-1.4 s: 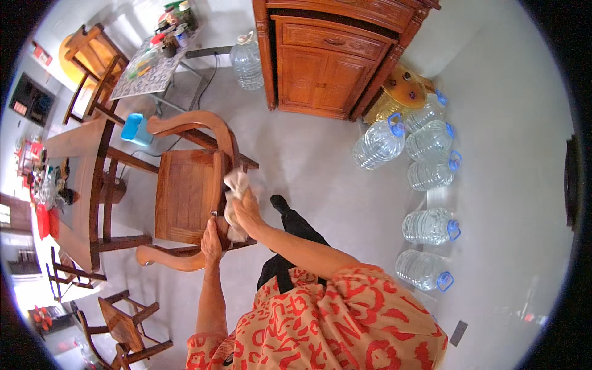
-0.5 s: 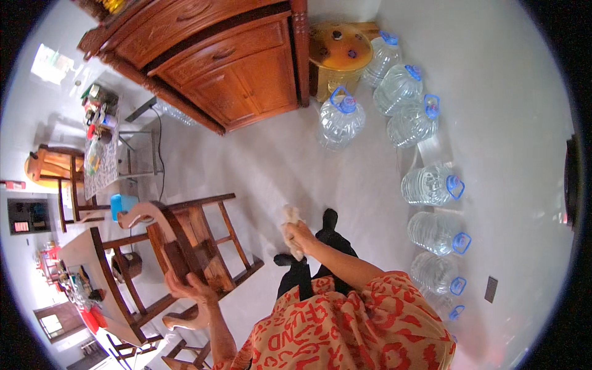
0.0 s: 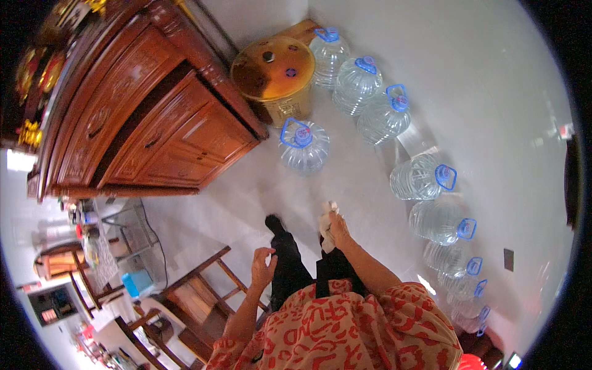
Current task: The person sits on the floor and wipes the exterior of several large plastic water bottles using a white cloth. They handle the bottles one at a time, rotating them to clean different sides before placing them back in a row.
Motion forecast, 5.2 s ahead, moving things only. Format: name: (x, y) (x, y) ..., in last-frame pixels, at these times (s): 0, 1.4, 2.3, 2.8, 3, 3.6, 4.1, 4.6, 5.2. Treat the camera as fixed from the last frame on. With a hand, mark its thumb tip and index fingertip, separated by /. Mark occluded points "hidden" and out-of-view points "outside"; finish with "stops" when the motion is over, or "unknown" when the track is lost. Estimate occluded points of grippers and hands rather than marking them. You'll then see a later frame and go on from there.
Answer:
white cloth: (327, 224) (320, 131) (328, 149) (323, 147) (323, 148) (321, 166) (312, 145) (324, 147) (323, 153)
left hand: (275, 257)/(272, 251) (302, 148)/(292, 131) (296, 146)/(290, 129) (297, 142)/(294, 130) (298, 142)/(294, 132) (298, 143)/(294, 133) (296, 149)/(294, 138) (291, 153)/(288, 135) (294, 149)/(291, 137)
right hand: (327, 213)/(325, 216) (320, 137)/(322, 131) (327, 153)/(327, 150) (311, 158)/(318, 151) (318, 155)/(324, 150) (323, 167)/(321, 167) (303, 156)/(307, 149) (325, 153)/(325, 150) (326, 155)/(324, 153)

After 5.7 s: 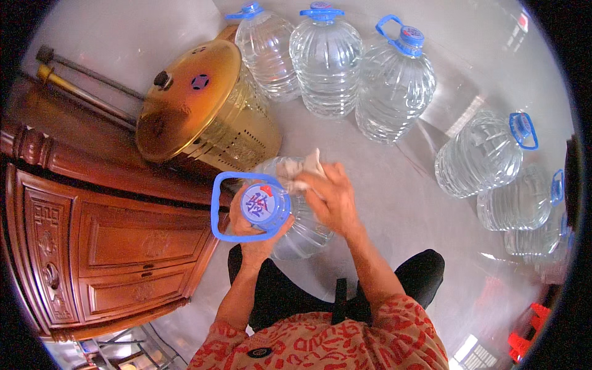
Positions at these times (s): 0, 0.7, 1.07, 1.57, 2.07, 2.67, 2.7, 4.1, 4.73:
white cloth: (303, 170) (304, 145) (305, 200) (310, 154) (320, 166) (326, 195) (327, 195) (322, 159) (296, 221)
left hand: (288, 218)/(260, 190) (279, 210)/(255, 190) (276, 205)/(250, 185) (273, 206)/(249, 184) (268, 213)/(250, 189) (249, 217)/(230, 203) (250, 216)/(230, 202) (293, 168)/(279, 144) (299, 187)/(278, 163)
right hand: (308, 190)/(300, 179) (312, 158)/(309, 148) (312, 227)/(302, 214) (312, 153)/(311, 142) (329, 174)/(327, 164) (332, 195)/(332, 193) (333, 198)/(333, 198) (317, 179)/(313, 159) (291, 231)/(283, 224)

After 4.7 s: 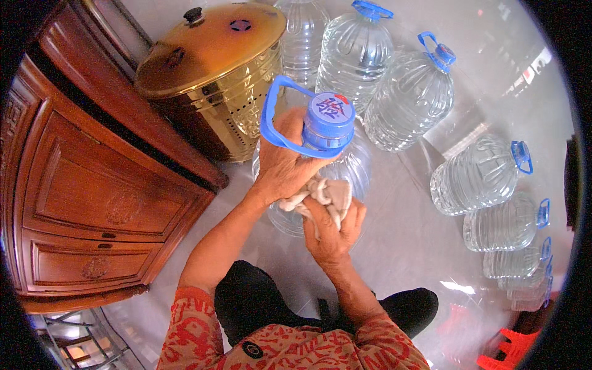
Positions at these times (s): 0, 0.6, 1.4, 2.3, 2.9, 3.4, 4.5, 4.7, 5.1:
white cloth: (324, 196) (366, 149) (368, 157) (360, 165) (370, 167) (374, 194) (313, 208) (344, 216) (357, 142)
large clear water bottle with blue cap: (314, 168) (312, 181) (311, 178) (303, 176) (317, 177) (315, 181) (311, 180) (322, 178) (316, 181)
left hand: (339, 154)/(319, 123) (324, 163)/(311, 123) (315, 166)/(298, 127) (304, 167)/(289, 134) (314, 168)/(299, 127) (315, 171)/(300, 129) (300, 187)/(291, 124) (318, 193)/(287, 126) (330, 178)/(293, 117)
right hand: (312, 209)/(310, 197) (386, 144)/(380, 139) (368, 166)/(372, 151) (342, 197)/(349, 179) (375, 168)/(371, 161) (386, 180)/(387, 163) (296, 251)/(291, 246) (337, 244)/(332, 237) (341, 174)/(346, 142)

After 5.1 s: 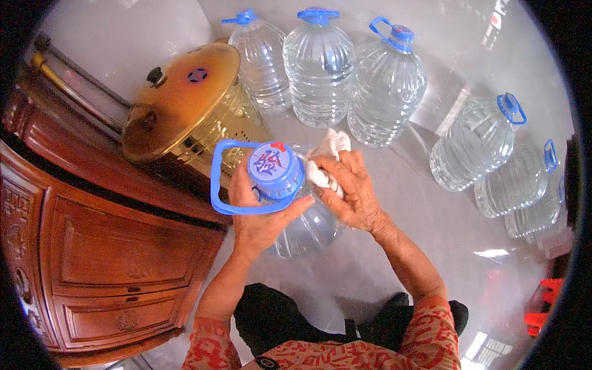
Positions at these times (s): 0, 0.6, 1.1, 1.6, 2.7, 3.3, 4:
white cloth: (327, 157) (257, 181) (341, 137) (312, 168) (308, 209) (312, 208) (283, 258)
large clear water bottle with blue cap: (296, 205) (289, 216) (301, 207) (303, 226) (300, 272) (301, 273) (304, 277)
left hand: (309, 199)/(261, 153) (305, 199)/(268, 167) (314, 182)/(268, 154) (306, 228)/(262, 197) (291, 331)/(267, 312) (288, 333)/(273, 320) (301, 338)/(296, 339)
right hand: (321, 191)/(317, 161) (269, 207)/(243, 195) (336, 121)/(332, 114) (307, 165)/(303, 163) (291, 207)/(287, 205) (300, 201)/(301, 204) (259, 267)/(259, 259)

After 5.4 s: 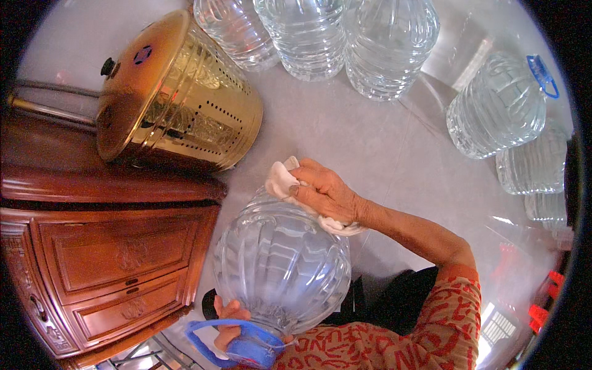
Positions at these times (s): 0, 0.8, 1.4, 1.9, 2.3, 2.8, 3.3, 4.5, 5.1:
white cloth: (296, 190) (335, 177) (287, 157) (281, 227) (343, 156) (343, 214) (538, 113) (531, 120) (534, 119)
large clear water bottle with blue cap: (280, 266) (271, 237) (262, 204) (269, 184) (269, 189) (282, 185) (292, 168) stops
large clear water bottle with blue cap: (497, 105) (497, 105) (497, 105) (497, 105) (497, 105) (497, 105) (497, 105) (486, 94) (502, 97)
left hand: (238, 320)/(226, 299) (248, 276)/(231, 267) (245, 171)/(197, 141) (253, 175)/(203, 145) (246, 197)/(176, 154) (260, 227)/(198, 212) (285, 233)/(245, 211) (542, 104)/(544, 91) (537, 95)/(528, 82)
right hand: (296, 195)/(286, 182) (329, 170)/(336, 157) (288, 194)/(281, 159) (281, 251)/(261, 247) (337, 169)/(344, 142) (355, 187)/(356, 178) (556, 114)/(556, 116) (521, 134)/(531, 114) (524, 131)/(532, 109)

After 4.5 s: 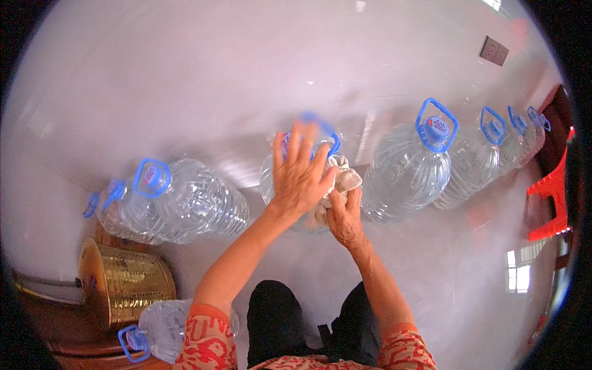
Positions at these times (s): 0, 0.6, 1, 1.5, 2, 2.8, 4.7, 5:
white cloth: (337, 185) (337, 184) (335, 161) (319, 180) (308, 150) (329, 169) (342, 197) (343, 209)
large clear water bottle with blue cap: (296, 185) (309, 177) (310, 180) (307, 183) (297, 189) (302, 186) stops
left hand: (330, 166)/(325, 150) (307, 175)/(293, 169) (315, 163)/(282, 137) (295, 163)/(264, 151) (290, 168)/(263, 156) (289, 164)/(260, 148) (294, 164)/(268, 153) (294, 162)/(266, 150)
right hand: (332, 207)/(328, 184) (327, 208)/(322, 182) (339, 155)/(337, 137) (315, 204)/(315, 180) (306, 135)/(304, 135) (321, 180)/(333, 157) (345, 194)/(344, 190) (349, 205)/(349, 203)

